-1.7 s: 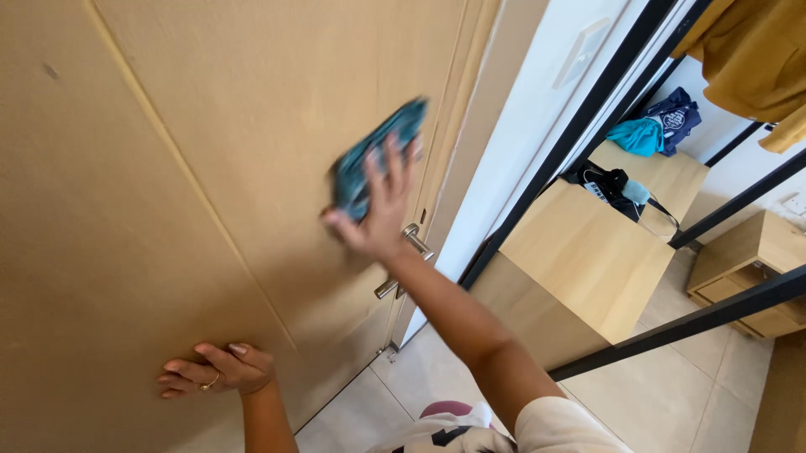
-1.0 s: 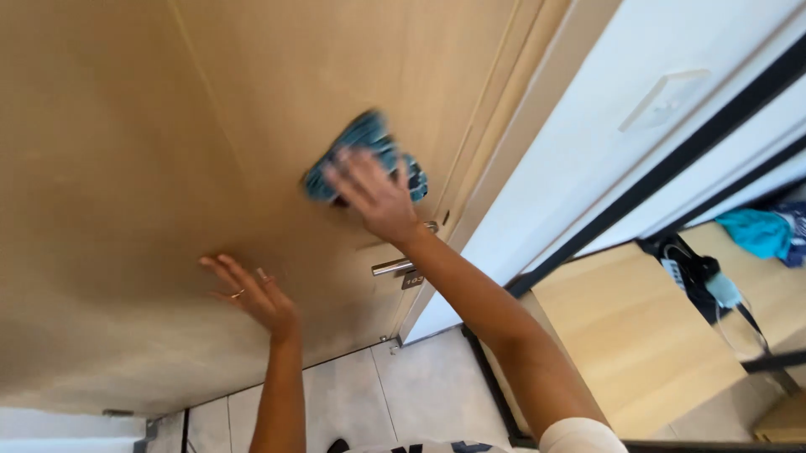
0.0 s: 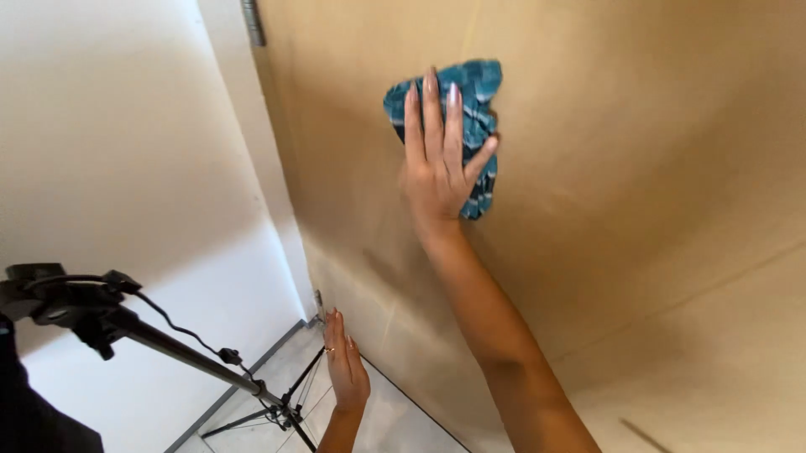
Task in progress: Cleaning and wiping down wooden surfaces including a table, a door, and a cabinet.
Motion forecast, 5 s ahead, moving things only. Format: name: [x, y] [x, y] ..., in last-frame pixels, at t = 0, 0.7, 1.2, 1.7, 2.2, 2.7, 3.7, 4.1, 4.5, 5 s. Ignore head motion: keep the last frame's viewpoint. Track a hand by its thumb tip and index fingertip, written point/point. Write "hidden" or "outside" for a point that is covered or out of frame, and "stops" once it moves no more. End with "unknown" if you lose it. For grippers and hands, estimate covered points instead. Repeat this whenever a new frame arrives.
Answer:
teal plaid cleaning cloth: [451, 126] [318, 151] [401, 258] [446, 310] [443, 301] [520, 384] [551, 422] [507, 432] [445, 406] [475, 406]
left hand: [347, 338]/[339, 312] [324, 329]/[316, 306] [340, 327]/[333, 302] [396, 365]/[393, 340] [411, 356]/[410, 339] [423, 354]/[426, 340] [434, 333]/[436, 319] [470, 426]/[481, 411] [451, 426]/[446, 386] [466, 414]/[490, 428]
right hand: [435, 129]/[420, 83] [302, 182]/[284, 153] [393, 269]/[383, 245] [439, 317]/[429, 298] [436, 304]/[433, 292] [498, 367]/[518, 367] [516, 403]/[540, 415] [490, 432]/[497, 426] outside outside

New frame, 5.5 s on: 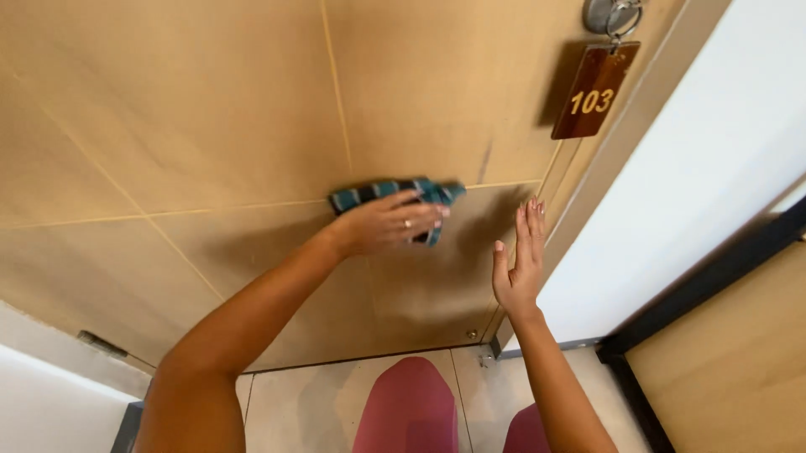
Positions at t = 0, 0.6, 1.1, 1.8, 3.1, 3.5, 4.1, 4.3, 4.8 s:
teal plaid cleaning cloth: [401, 204] [383, 217] [233, 231] [116, 376] [448, 254] [486, 199] [442, 151] [433, 199] [387, 147]
left hand: [401, 212]/[428, 188] [388, 240]/[413, 212] [262, 242]/[244, 214] [117, 366]/[91, 383] [404, 277]/[444, 247] [248, 293]/[272, 247] [237, 297]/[244, 274] [277, 275]/[268, 251] [202, 317]/[178, 298]
right hand: [503, 240]/[523, 206] [447, 255]/[470, 210] [434, 239]/[462, 189] [427, 213]/[451, 171] [445, 257]/[480, 217] [441, 207]/[508, 170] [412, 189]/[405, 143] [413, 223]/[410, 194] [350, 164]/[351, 118]

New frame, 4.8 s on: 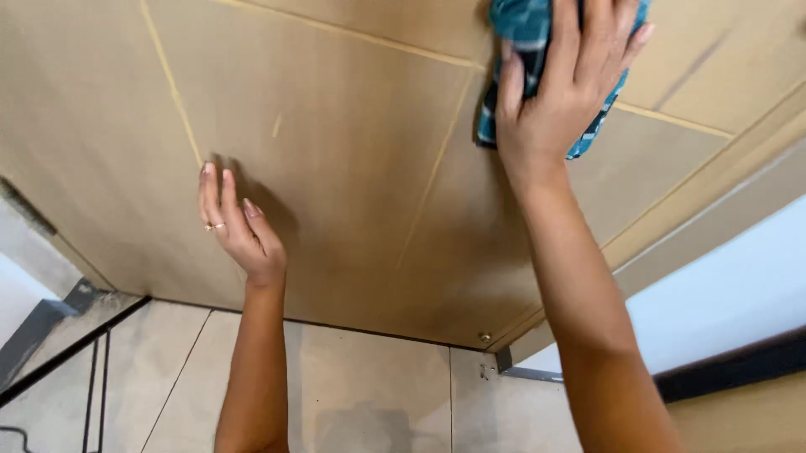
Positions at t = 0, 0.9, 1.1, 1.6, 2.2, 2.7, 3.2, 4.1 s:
teal plaid cleaning cloth: [554, 63] [323, 233] [455, 225] [417, 257] [477, 254] [398, 232] [471, 199] [310, 240]
left hand: [250, 203]/[232, 170] [210, 216]/[172, 188] [244, 208]/[215, 177] [327, 194]/[309, 155] [320, 190]/[302, 159] [319, 190]/[296, 157] [341, 226]/[325, 191] [339, 247]/[297, 223]
right hand: [490, 75]/[533, 5] [313, 241]/[284, 223] [441, 239]/[417, 216] [410, 249]/[385, 241] [465, 247]/[442, 234] [390, 232]/[374, 221] [447, 216]/[457, 181] [477, 311]/[501, 261]

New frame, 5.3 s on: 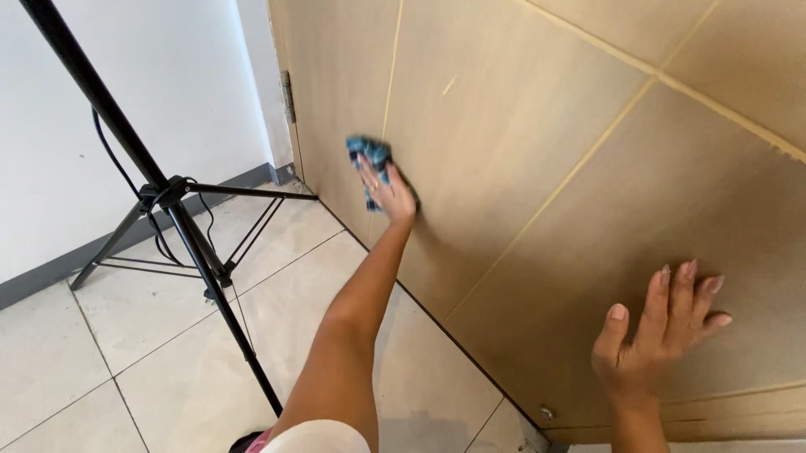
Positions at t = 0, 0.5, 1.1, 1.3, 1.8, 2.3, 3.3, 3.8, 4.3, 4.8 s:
teal plaid cleaning cloth: [375, 170] [411, 15] [370, 198] [442, 189] [392, 224] [447, 226] [549, 121] [561, 226] [568, 216] outside
left hand: [392, 159]/[360, 149] [463, 30]/outside [396, 205]/[370, 190] [462, 226]/[457, 188] [406, 228]/[389, 209] [379, 226]/[428, 231] [321, 221]/[345, 223] [350, 229]/[371, 235] [391, 217]/[412, 228] [547, 175]/[572, 160]
right hand: [627, 306]/[663, 268] [599, 292]/[627, 264] [586, 292]/[606, 262] [580, 292]/[601, 264] [554, 274]/[572, 250] [444, 230]/[474, 192] [483, 152]/[497, 115] [510, 250]/[526, 213] [520, 242]/[540, 201] [802, 285]/outside

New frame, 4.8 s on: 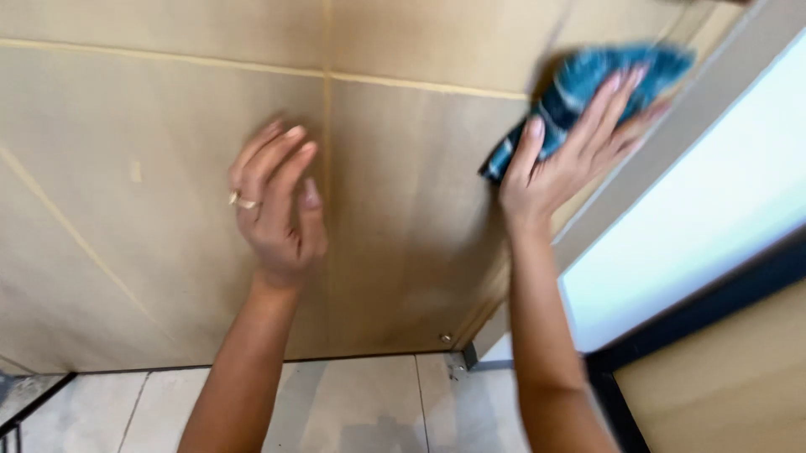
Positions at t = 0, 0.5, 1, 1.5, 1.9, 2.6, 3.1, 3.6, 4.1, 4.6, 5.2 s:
teal plaid cleaning cloth: [582, 103] [552, 174] [506, 135] [418, 246] [336, 247] [387, 302] [383, 279] [575, 151] [485, 160] [252, 196] [343, 252]
left hand: [305, 184]/[313, 154] [276, 265]/[284, 242] [269, 263]/[277, 243] [265, 265]/[269, 248] [263, 269]/[268, 251] [260, 269]/[264, 250] [252, 274]/[252, 254] [255, 276]/[253, 251] [351, 271]/[351, 234] [299, 215]/[268, 181] [334, 256]/[361, 237]
right hand: [526, 124]/[601, 85] [507, 189]/[562, 163] [451, 182]/[484, 130] [405, 256]/[375, 245] [333, 259]/[309, 237] [386, 297]/[354, 298] [391, 285]/[366, 274] [493, 189]/[531, 149] [446, 203]/[453, 169] [452, 241]/[427, 161] [434, 184]/[441, 138]

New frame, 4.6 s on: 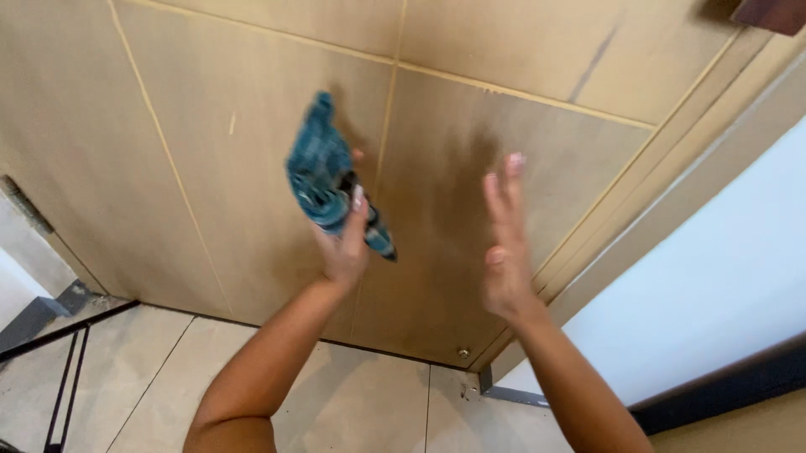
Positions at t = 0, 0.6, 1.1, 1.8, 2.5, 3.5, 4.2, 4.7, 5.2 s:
teal plaid cleaning cloth: [330, 176] [390, 247] [347, 258] [296, 293] [260, 304] [272, 142] [338, 248] [340, 241] [379, 234]
left hand: [363, 200]/[345, 167] [381, 249]/[409, 237] [364, 273]/[351, 243] [308, 283]/[267, 290] [260, 289]/[236, 303] [291, 186]/[267, 148] [88, 201]/[175, 167] [181, 187]/[206, 152] [235, 192]/[212, 149]
right hand: [493, 245]/[485, 172] [487, 202]/[503, 162] [449, 204]/[466, 159] [442, 205]/[459, 159] [447, 205]/[460, 159] [414, 255]/[440, 196] [341, 261]/[305, 244] [347, 263]/[312, 228] [375, 253]/[368, 218]

